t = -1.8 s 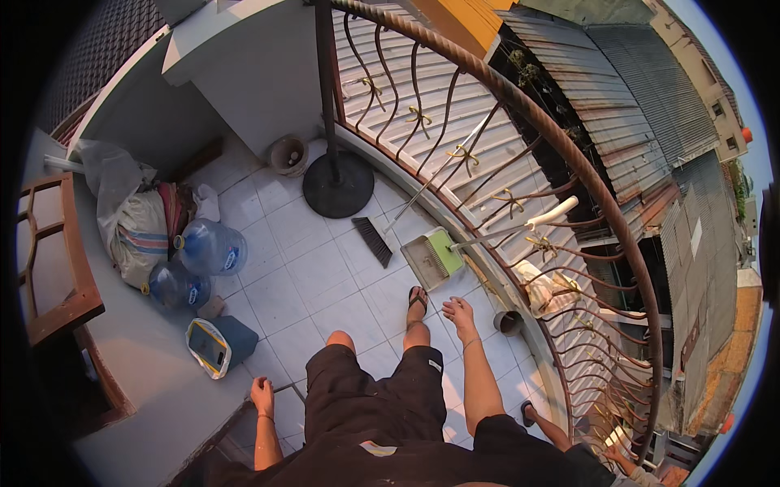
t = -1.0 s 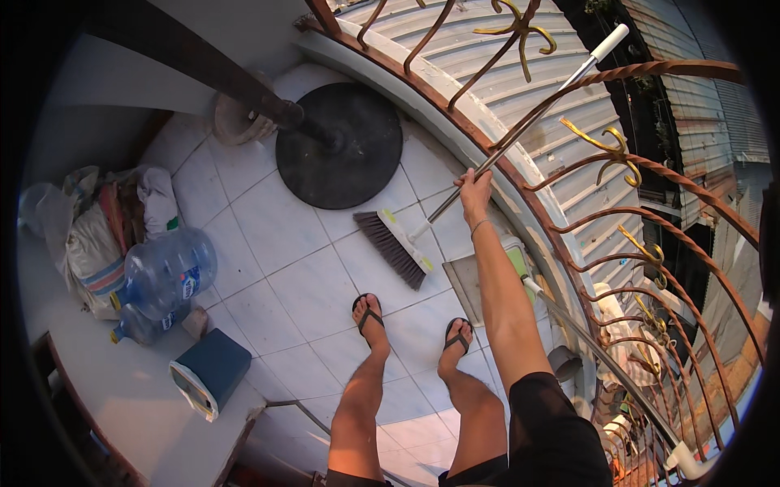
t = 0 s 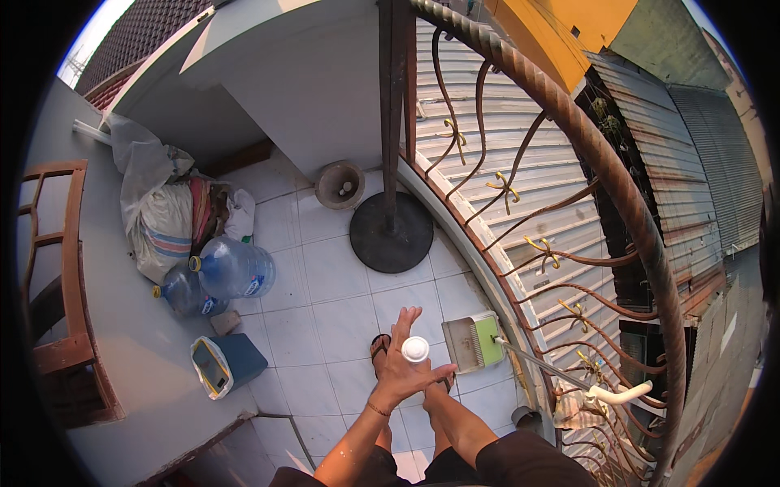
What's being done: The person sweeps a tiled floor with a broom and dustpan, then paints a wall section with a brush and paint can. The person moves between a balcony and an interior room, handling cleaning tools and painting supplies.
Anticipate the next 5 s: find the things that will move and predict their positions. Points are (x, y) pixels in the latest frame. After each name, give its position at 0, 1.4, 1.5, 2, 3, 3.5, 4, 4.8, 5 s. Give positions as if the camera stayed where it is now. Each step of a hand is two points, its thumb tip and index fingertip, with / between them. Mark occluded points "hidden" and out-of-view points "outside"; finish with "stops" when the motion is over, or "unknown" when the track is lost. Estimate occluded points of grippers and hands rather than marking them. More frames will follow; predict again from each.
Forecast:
broom with metal handle and white grip: (416, 353) hidden hidden hidden hidden hidden (112, 475) (102, 461) hidden
green long-handled dustpan: (475, 341) (441, 412) (396, 437) (266, 466) (192, 466) (183, 454) hidden hidden hidden
right hand: (408, 356)/(410, 352) outside/(444, 485) outside outside (153, 481)/(154, 480) (128, 445)/(128, 440) (114, 457)/(114, 455) (93, 439)/(93, 438) (82, 418)/(82, 416)

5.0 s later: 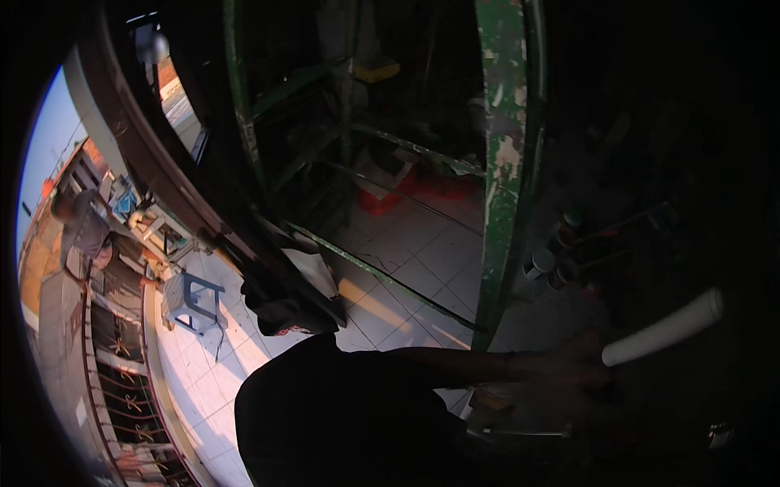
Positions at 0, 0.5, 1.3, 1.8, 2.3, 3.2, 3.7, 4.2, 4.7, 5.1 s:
broom with metal handle and white grip: (622, 351) (605, 300) (663, 318) (705, 311) (721, 346) (735, 381) (696, 402) (659, 379) (656, 384) (682, 440)
green long-handled dustpan: hidden (524, 404) (590, 398) (603, 430) (609, 443) (626, 448) (622, 449) (622, 449) (632, 450) (655, 421)
left hand: (608, 374)/(611, 368) (623, 313)/(612, 328) (675, 284)/(669, 295) (715, 288)/(711, 294) (732, 328)/(727, 333) (734, 388)/(731, 387) (721, 398)/(721, 399) (677, 460)/(674, 448) (668, 436)/(667, 442) (680, 401)/(678, 408)
right hand: (626, 384)/(629, 375) (628, 439)/(628, 433) (662, 423)/(659, 417) (637, 460)/(645, 450) (646, 461)/(637, 466) (660, 465)/(664, 460) (671, 416)/(673, 405) (658, 388)/(658, 382) (666, 358)/(660, 368) (687, 416)/(682, 426)

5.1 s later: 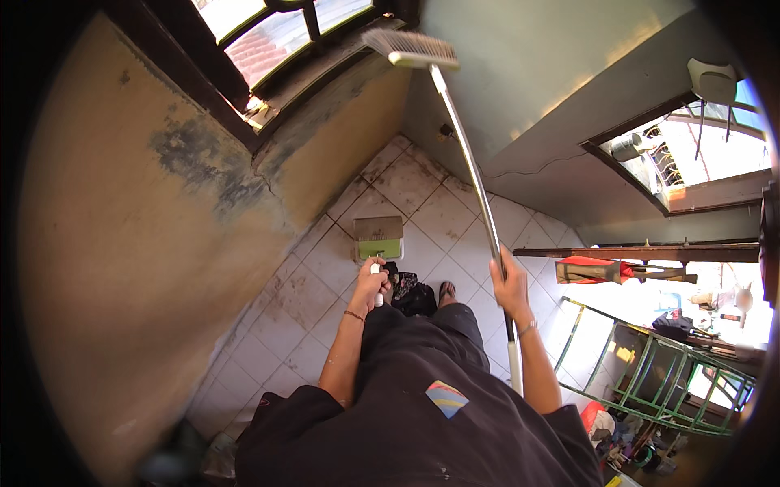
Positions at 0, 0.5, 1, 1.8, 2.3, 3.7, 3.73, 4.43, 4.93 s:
broom with metal handle and white grip: (484, 207) (482, 166) (453, 235) (467, 220) (467, 134) (438, 113) (431, 117) (383, 165) (375, 235)
green long-handled dustpan: (379, 240) (370, 246) (367, 256) (367, 256) (342, 250) (304, 244) stops
left hand: (385, 279)/(383, 262) (377, 285)/(374, 269) (321, 137)/(304, 134) (373, 170)/(347, 153) (381, 275)/(372, 262) (333, 266)/(332, 254) (333, 266)/(331, 254) (333, 257)/(333, 246) (333, 250)/(332, 239)
right hand: (493, 266)/(501, 249) (500, 241)/(509, 217) (490, 352)/(498, 327) (463, 298)/(476, 273) (461, 151)/(476, 132) (437, 129)/(446, 118) (428, 135)/(439, 123) (378, 187)/(395, 165) (370, 286)/(396, 248)

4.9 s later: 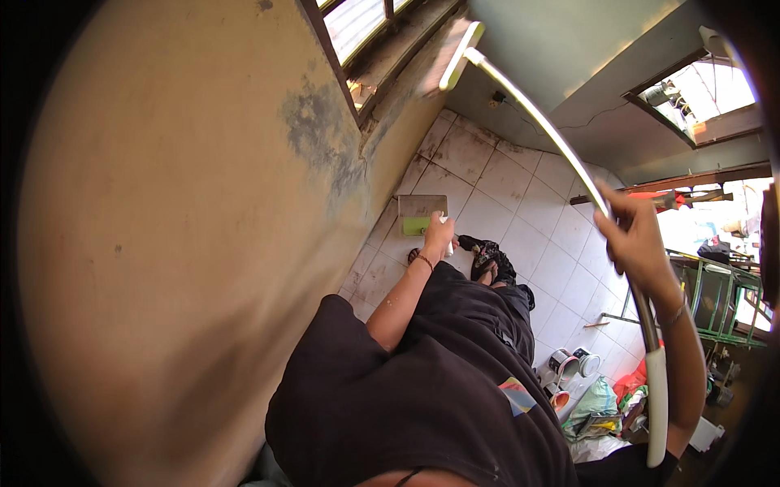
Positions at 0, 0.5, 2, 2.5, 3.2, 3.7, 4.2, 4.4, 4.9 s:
broom with metal handle and white grip: (583, 177) (543, 246) (559, 245) (596, 139) (574, 116) (562, 108) (551, 112) (567, 133) (594, 137)
green long-handled dustpan: (420, 215) (427, 227) (448, 260) (459, 249) (454, 211) (454, 220) (450, 216) (444, 218) (436, 217)
left hand: (449, 220)/(440, 211) (443, 231)/(434, 226) (446, 259)/(443, 260) (460, 245)/(457, 246) (471, 212)/(466, 215) stops
right hand: (596, 215)/(593, 186) (569, 277)/(561, 248) (570, 260)/(561, 238) (594, 144)/(584, 132) (574, 129)/(570, 111) (566, 130)/(565, 108) (555, 134)/(553, 115) (574, 147)/(568, 129) (603, 153)/(590, 135)

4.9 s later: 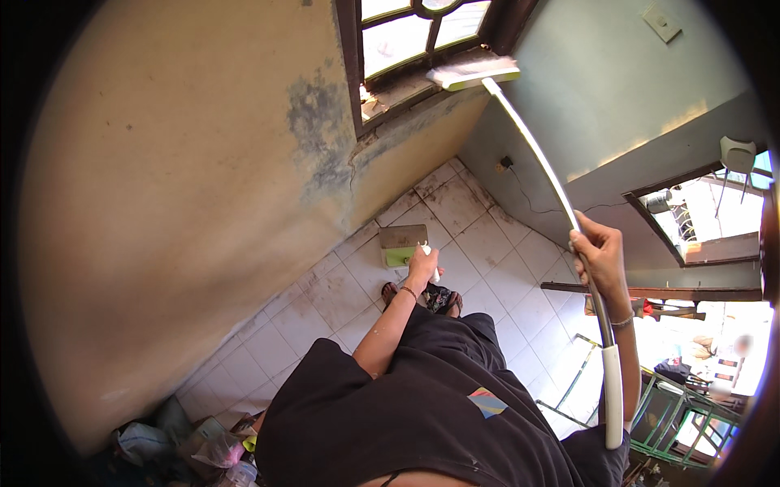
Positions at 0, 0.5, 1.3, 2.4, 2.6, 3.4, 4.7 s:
broom with metal handle and white grip: (568, 209) (568, 206) (599, 153) (604, 21) (605, 21) (609, 33) (609, 43)
left hand: (435, 250)/(431, 250) (437, 258)/(433, 256) (441, 257)/(436, 258) (581, 35)/(585, 27) (571, 30)/(568, 21) (559, 44)/(560, 31) (556, 47)/(559, 46)
right hand: (571, 227)/(566, 208) (571, 222)/(566, 206) (605, 174)/(597, 170) (693, 50)/(666, 23) (663, 10)/(653, 26) (675, 22)/(665, 38) (670, 36)/(660, 52)

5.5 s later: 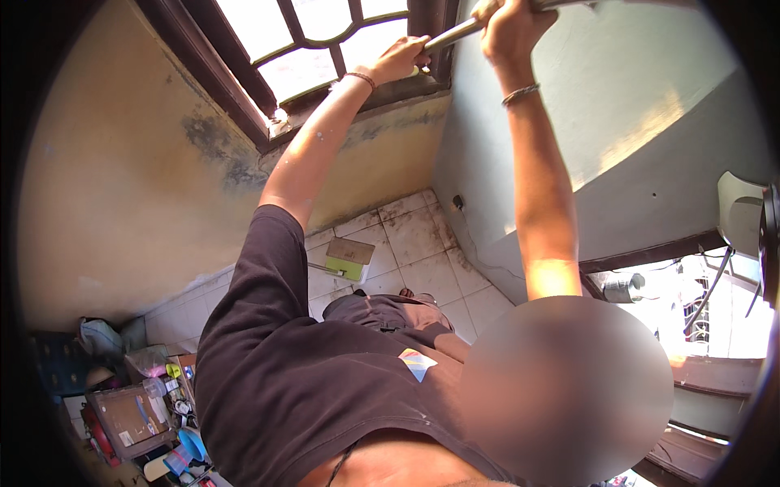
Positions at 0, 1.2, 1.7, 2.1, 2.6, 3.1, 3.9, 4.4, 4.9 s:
broom with metal handle and white grip: (457, 33) (306, 70) (298, 75) (290, 74) (314, 78) (341, 100) (449, 293) (430, 294) (359, 306)
left hand: (424, 60)/(430, 56) (311, 91)/(319, 85) (306, 93)/(313, 90) (311, 83)/(322, 80) (327, 91)/(337, 81) (358, 120)/(367, 102) (427, 254)/(428, 256) (428, 297)/(422, 293) (120, 346)/(127, 365)
right hand: outside/(517, 6) outside/(271, 54) (244, 27)/(262, 54) (204, 27)/(230, 73) (266, 24)/(277, 69) (309, 48)/(311, 72) (445, 313)/(435, 308) (423, 309)/(423, 313) (354, 307)/(351, 313)

